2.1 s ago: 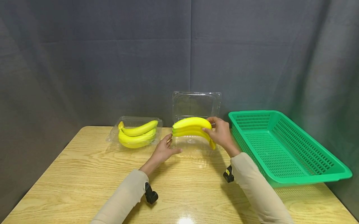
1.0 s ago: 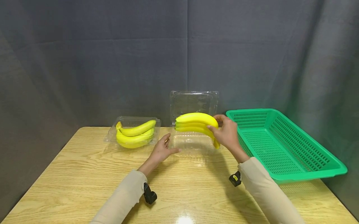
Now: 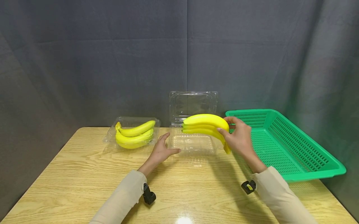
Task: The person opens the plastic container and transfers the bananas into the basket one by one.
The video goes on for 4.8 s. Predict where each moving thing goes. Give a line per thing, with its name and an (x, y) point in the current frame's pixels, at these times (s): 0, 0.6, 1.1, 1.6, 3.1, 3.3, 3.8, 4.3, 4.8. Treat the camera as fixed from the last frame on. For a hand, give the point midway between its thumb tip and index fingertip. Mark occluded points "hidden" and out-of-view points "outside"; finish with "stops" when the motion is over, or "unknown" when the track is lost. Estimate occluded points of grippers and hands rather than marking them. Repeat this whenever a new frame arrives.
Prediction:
yellow banana bunch: (206, 125) (214, 126) (223, 127) (234, 126) (271, 133) (275, 134) (276, 138) (278, 143) (276, 145)
clear plastic clamshell container: (193, 135) (193, 133) (193, 131) (193, 130) (195, 129) (196, 128) (198, 128) (200, 128) hidden
right hand: (219, 124) (227, 125) (235, 125) (247, 124) (285, 133) (287, 136) (288, 139) (290, 143) (287, 145)

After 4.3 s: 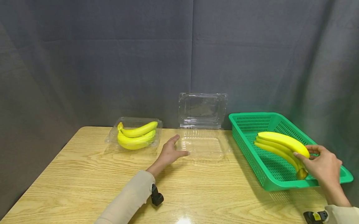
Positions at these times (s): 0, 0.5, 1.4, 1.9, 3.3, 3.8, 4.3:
yellow banana bunch: (283, 147) (279, 150) (273, 154) stops
right hand: (295, 148) (292, 150) (284, 152) (282, 152) (278, 153) stops

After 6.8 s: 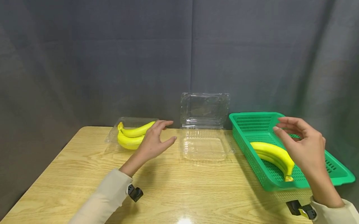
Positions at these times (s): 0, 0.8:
left hand: (176, 129) (164, 129)
right hand: (271, 124) (246, 121)

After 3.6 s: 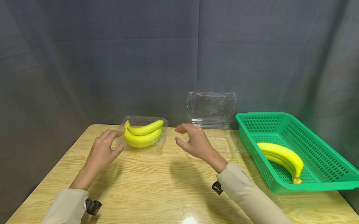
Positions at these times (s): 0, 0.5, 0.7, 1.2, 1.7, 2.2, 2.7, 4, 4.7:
right hand: (177, 133) (172, 135) (171, 135) (168, 136) (165, 140) stops

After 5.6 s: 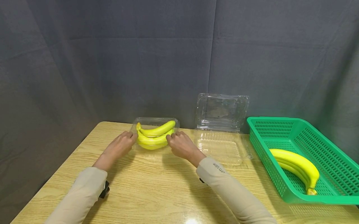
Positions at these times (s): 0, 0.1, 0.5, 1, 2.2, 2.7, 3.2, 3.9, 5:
clear plastic clamshell container: (154, 135) (154, 135) (155, 135) (155, 135) (157, 135) (157, 135) (157, 135) (159, 134) (162, 134)
yellow banana bunch: (155, 136) (155, 137) (155, 137) (155, 137) (157, 138) (157, 138) (158, 139) (159, 140) (161, 146)
left hand: (136, 138) (136, 137) (136, 138) (137, 138) (136, 130) (137, 126) (138, 122) (139, 118) (141, 106)
right hand: (175, 139) (175, 139) (175, 138) (176, 139) (178, 135) (179, 130) (180, 126) (184, 116) (187, 110)

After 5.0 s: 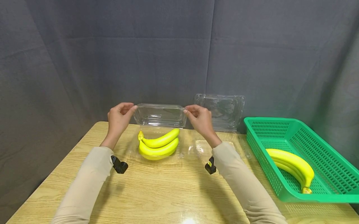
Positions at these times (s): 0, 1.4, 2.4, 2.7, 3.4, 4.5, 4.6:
left hand: (138, 106) (139, 114) (139, 119) (140, 120) (141, 120) (134, 115) (134, 115)
right hand: (185, 110) (185, 117) (184, 121) (185, 121) (185, 122) (184, 114) (182, 114)

